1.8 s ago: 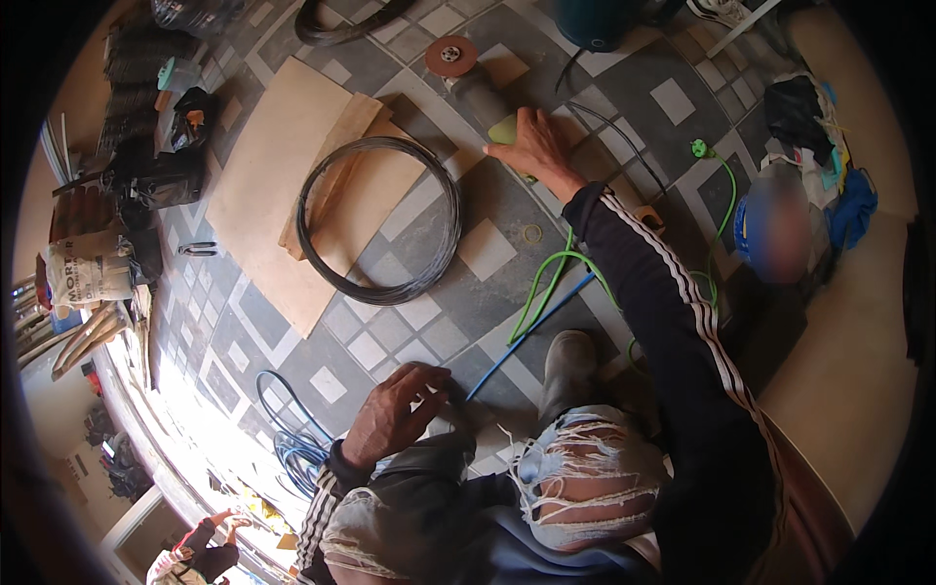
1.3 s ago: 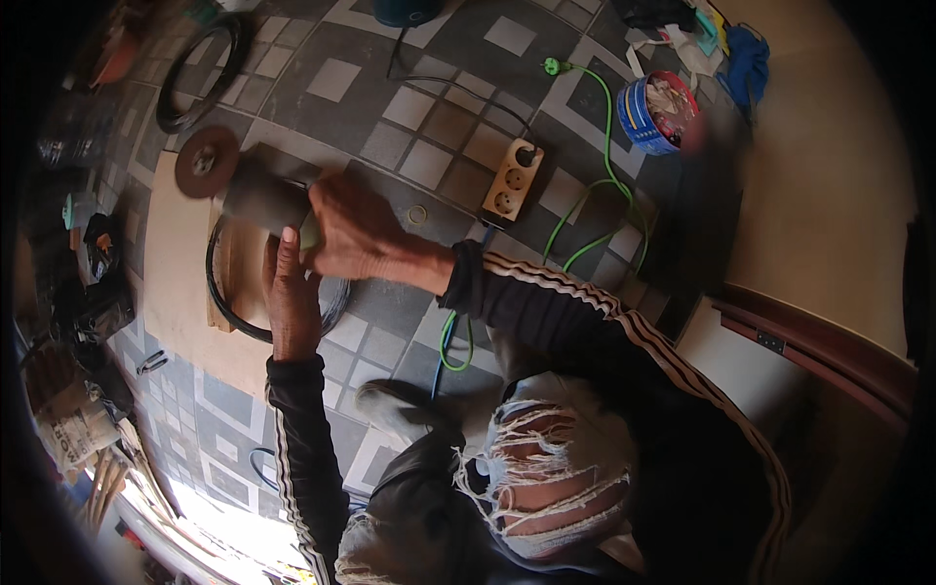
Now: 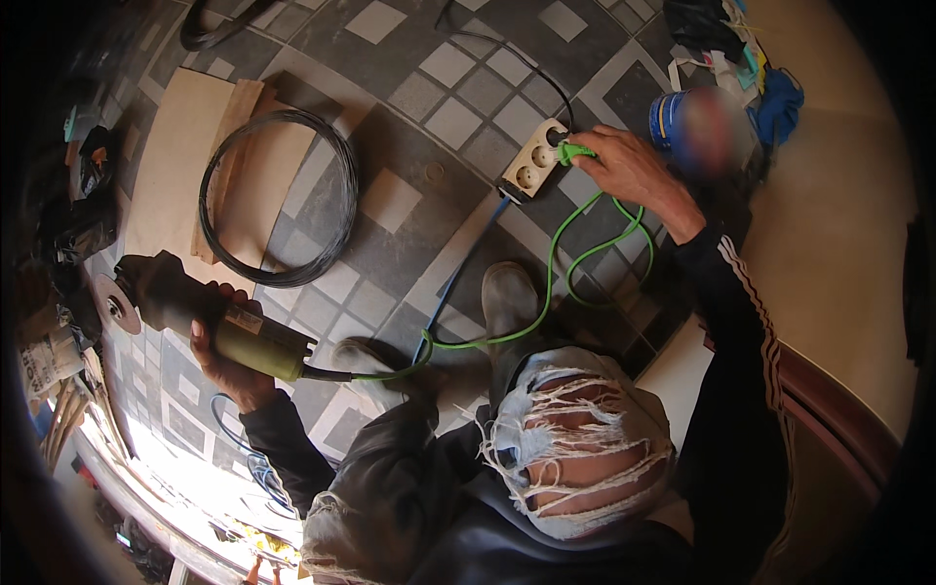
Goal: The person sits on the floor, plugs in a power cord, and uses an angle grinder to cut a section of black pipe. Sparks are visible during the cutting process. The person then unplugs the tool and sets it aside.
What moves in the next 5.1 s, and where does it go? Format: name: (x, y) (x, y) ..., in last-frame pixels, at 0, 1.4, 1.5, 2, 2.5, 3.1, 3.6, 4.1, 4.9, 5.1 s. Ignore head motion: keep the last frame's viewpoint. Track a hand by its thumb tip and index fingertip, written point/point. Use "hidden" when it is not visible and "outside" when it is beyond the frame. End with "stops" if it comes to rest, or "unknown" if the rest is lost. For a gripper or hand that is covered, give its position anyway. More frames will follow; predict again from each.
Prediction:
green and black angle grinder: (212, 319) (218, 279) (230, 259) (259, 99) (241, 64) (248, 46) outside (258, 92) (252, 160) (253, 158)
coil of black wire: (278, 197) (278, 197) (278, 197) (278, 197) (278, 197) (278, 197) (298, 186) (308, 182) stops
green power cord with plug: (572, 152) (546, 188) (544, 187) (535, 183) (526, 179) stops
left hand: (195, 327)/(212, 285) (221, 284)/(246, 250) (229, 259)/(261, 222) (227, 109)/(277, 92) (325, 166)/(246, 119) (302, 232)/(256, 219) (270, 261)/(285, 261) (269, 260)/(293, 258) stops
right hand: (580, 157)/(580, 144) (509, 187)/(513, 160) (427, 203)/(423, 168) (254, 148)/(244, 124) (205, 80)/(237, 76) (246, 80)/(267, 73) outside (269, 135)/(274, 102) (253, 189)/(259, 162) (254, 188)/(261, 160)

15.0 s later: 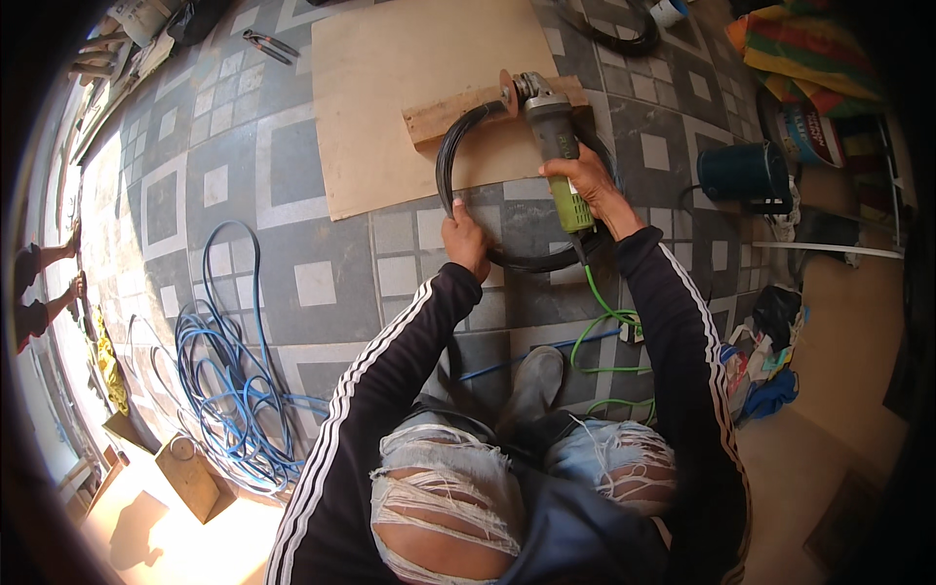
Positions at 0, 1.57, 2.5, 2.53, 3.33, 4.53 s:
green and black angle grinder: (559, 149) (557, 150) (571, 143) (577, 141) (652, 146) (602, 174)
left hand: (454, 198)/(468, 216) (460, 196)/(474, 214) (454, 203)/(467, 222) (453, 203)/(464, 222) (606, 217)/(597, 213) (592, 263)/(574, 234)
right hand: (544, 167)/(551, 152) (546, 169)/(550, 154) (554, 164)/(559, 158) (560, 161)/(564, 155) (629, 146)/(629, 149) (570, 192)/(598, 174)

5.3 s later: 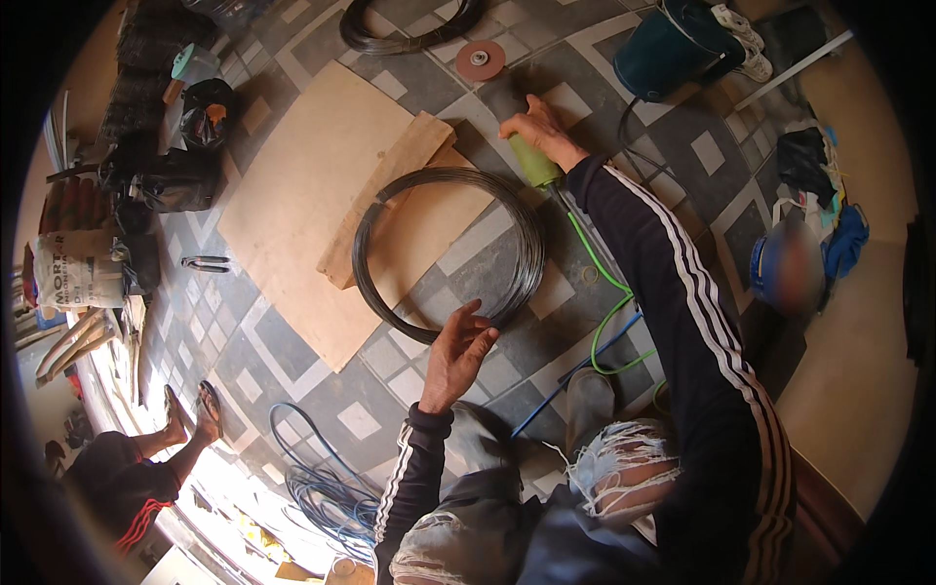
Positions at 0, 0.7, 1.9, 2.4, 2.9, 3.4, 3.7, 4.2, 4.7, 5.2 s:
coil of black wire: (448, 256) (448, 256) (448, 256) (446, 258) (449, 267) (222, 472) hidden hidden hidden hidden
left hand: (496, 333)/(479, 303) (454, 326)/(452, 283) (650, 313)/(638, 288) (397, 259)/(369, 280) (387, 281)/(386, 299) (248, 427)/(252, 413) (336, 560)/(327, 544) outside unknown
right hand: (501, 128)/(529, 103) (529, 190)/(538, 162) (695, 321)/(698, 316) (533, 251)/(529, 214) (439, 198)/(451, 182) (93, 478)/(92, 430) unknown

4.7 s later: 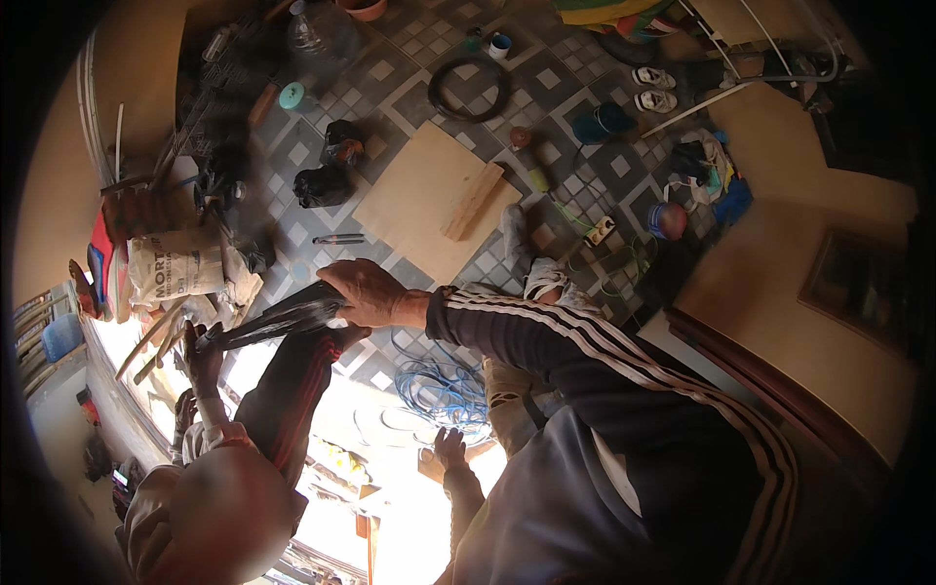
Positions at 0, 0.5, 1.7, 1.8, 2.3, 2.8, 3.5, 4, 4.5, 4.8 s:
coil of black wire: (278, 319) (252, 372) (252, 372) (252, 372) (252, 372) (252, 372) (252, 372) (252, 372) (252, 372) hidden
left hand: (225, 336)/(210, 330) (466, 369)/(457, 368) (514, 377)/(540, 352) (521, 369)/(546, 343) (548, 353)/(566, 332) (548, 352)/(564, 340) (551, 343)/(554, 334) (521, 299)/(516, 289) (546, 228)/(534, 216) (834, 219)/(830, 193)
right hand: (344, 310)/(330, 278) (582, 236)/(583, 225) (596, 351)/(598, 343) (602, 337)/(605, 328) (627, 255)/(627, 246) (602, 290)/(603, 284) (587, 293)/(590, 289) (604, 287)/(605, 287) (627, 251)/(621, 252) (626, 231)/(622, 228)

